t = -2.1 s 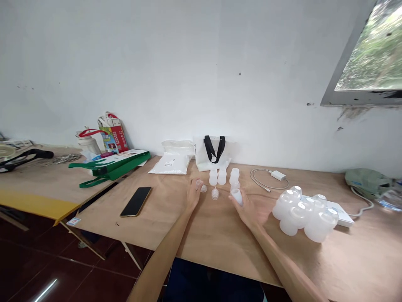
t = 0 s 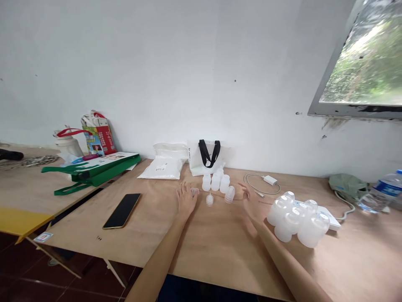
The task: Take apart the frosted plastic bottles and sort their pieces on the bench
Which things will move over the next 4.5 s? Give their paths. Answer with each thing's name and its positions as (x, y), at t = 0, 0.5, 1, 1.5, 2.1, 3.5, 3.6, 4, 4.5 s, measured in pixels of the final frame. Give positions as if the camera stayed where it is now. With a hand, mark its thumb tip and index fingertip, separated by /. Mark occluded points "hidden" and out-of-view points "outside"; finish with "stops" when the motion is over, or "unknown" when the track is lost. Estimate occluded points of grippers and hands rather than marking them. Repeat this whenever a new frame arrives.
frosted plastic bottle: (276, 212) (274, 214) (227, 206) (224, 220) (222, 215) (224, 210) (225, 209) (247, 202) (238, 206)
clear plastic bottle cap: hidden hidden (222, 206) (215, 208) (214, 209) (212, 204) (211, 202) (232, 187) (232, 188)
white bottle screw collar: hidden hidden hidden hidden hidden hidden (218, 205) (249, 196) (236, 199)
left hand: (196, 190)/(191, 184) (192, 188)/(189, 180) (224, 208)/(225, 199) (222, 211)/(220, 206) (221, 208)/(218, 211) (217, 201)/(216, 201) (217, 200)/(215, 198) (235, 186)/(235, 181) (233, 193)/(233, 191)
right hand: (246, 194)/(239, 181) (271, 200)/(273, 199) unknown

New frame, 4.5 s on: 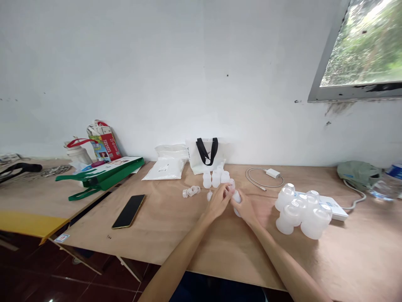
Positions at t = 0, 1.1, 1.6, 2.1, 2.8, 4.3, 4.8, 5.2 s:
frosted plastic bottle: (237, 201) (226, 206) (227, 204) (226, 207) (227, 207) (229, 200) stops
white bottle screw collar: (236, 195) (221, 202) (220, 200) (219, 204) (219, 203) hidden hidden hidden
left hand: (231, 189)/(231, 188) (225, 207)/(226, 202) (221, 198)/(222, 204) (228, 207)/(223, 204) (222, 203)/(220, 209) (204, 188)/(205, 188) (211, 185)/(215, 184) (212, 191)/(215, 190)
right hand: (230, 196)/(230, 194) (222, 210)/(220, 203) (223, 206)/(226, 202) (224, 210)/(225, 205) (225, 209)/(224, 204) (224, 201)/(226, 196) stops

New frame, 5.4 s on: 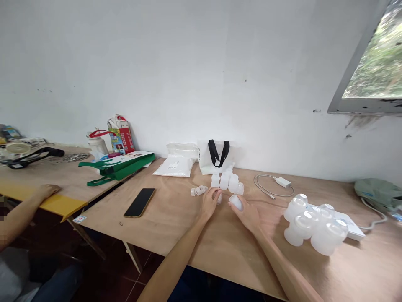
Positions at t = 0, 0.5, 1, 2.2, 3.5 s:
frosted plastic bottle: (236, 202) (236, 203) (235, 202) (230, 209) (255, 188)
white bottle screw collar: hidden (217, 196) (217, 196) (223, 204) (202, 189)
left hand: (220, 191)/(222, 192) (221, 193)/(221, 191) (223, 198)/(219, 189) (230, 204)/(225, 209) (205, 190)/(199, 180)
right hand: (231, 203)/(234, 198) (231, 204)/(233, 199) (231, 203)/(234, 199) (228, 211)/(231, 206) (253, 187)/(262, 182)

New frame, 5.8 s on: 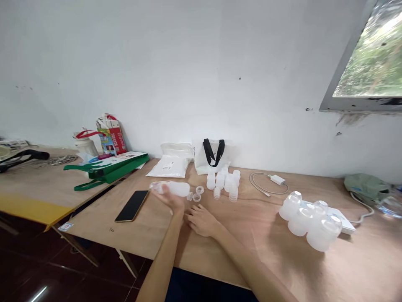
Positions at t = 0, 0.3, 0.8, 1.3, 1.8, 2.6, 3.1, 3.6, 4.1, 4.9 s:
frosted plastic bottle: hidden hidden (174, 193) (191, 189) (229, 209) (220, 209) (236, 224) (225, 203) (224, 205) (228, 200)
white bottle screw collar: hidden hidden (164, 187) (178, 187) (222, 204) (223, 207) (224, 209) (220, 198) (218, 199) (221, 194)
right hand: (188, 222)/(183, 220) (171, 230)/(165, 225) (181, 213)/(180, 212) (204, 197)/(204, 187) (227, 214)/(226, 207) (221, 210)/(219, 203) (223, 216)/(222, 220) (221, 208)/(222, 203) (221, 209)/(223, 204) (226, 205)/(228, 202)

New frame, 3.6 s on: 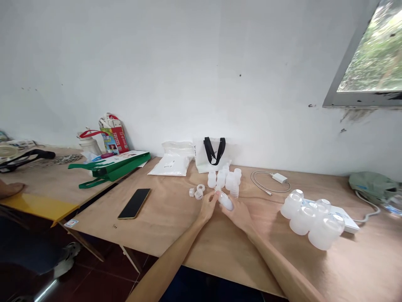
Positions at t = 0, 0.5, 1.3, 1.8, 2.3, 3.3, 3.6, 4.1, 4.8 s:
frosted plastic bottle: (226, 201) (225, 203) (228, 199) (229, 204) (245, 195) (246, 181) stops
white bottle screw collar: (220, 196) (219, 197) (222, 193) (224, 198) (226, 196) (226, 203) (226, 203) (229, 203) (227, 207)
left hand: (220, 192)/(222, 199) (212, 187)/(215, 199) (214, 187)/(219, 197) (226, 199)/(226, 198) (224, 201)/(227, 192) (223, 202)/(227, 199) (224, 203)/(228, 199) (228, 206)/(227, 202) (228, 200)/(225, 203)
right hand: (221, 206)/(223, 202) (222, 207)/(224, 203) (227, 203)/(230, 200) (224, 207)/(224, 200) (239, 194)/(242, 190) (249, 189)/(249, 179) (245, 195)/(243, 191) (227, 204)/(228, 197) (228, 207)/(229, 204)

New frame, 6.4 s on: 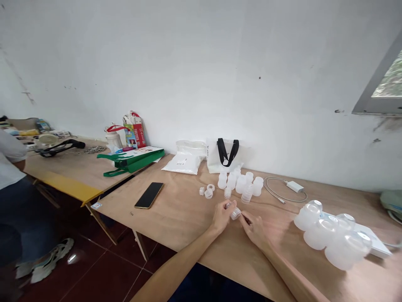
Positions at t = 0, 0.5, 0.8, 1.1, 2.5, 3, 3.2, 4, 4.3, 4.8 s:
white bottle screw collar: (236, 214) (237, 220) (237, 218) (240, 214) (245, 206) (244, 209) (245, 209) (250, 206) stops
clear silicone bottle teat: hidden hidden hidden hidden (240, 202) (239, 208) (240, 207) (220, 184) (223, 174) (225, 183)
left hand: (236, 201)/(233, 213) (237, 206)/(232, 219) (234, 202)/(227, 211) (226, 190)/(221, 195) (239, 201)/(243, 204) (242, 211)/(241, 210) (242, 210)/(242, 211) (223, 183)/(221, 181) (223, 178)/(224, 177) (229, 181)/(231, 181)
right hand: (239, 214)/(241, 225) (240, 221)/(244, 234) (244, 222)/(244, 231) (244, 216)/(243, 224) (249, 205)/(248, 208) (247, 208)/(245, 207) (245, 209)/(244, 208) (249, 203)/(249, 203) stops

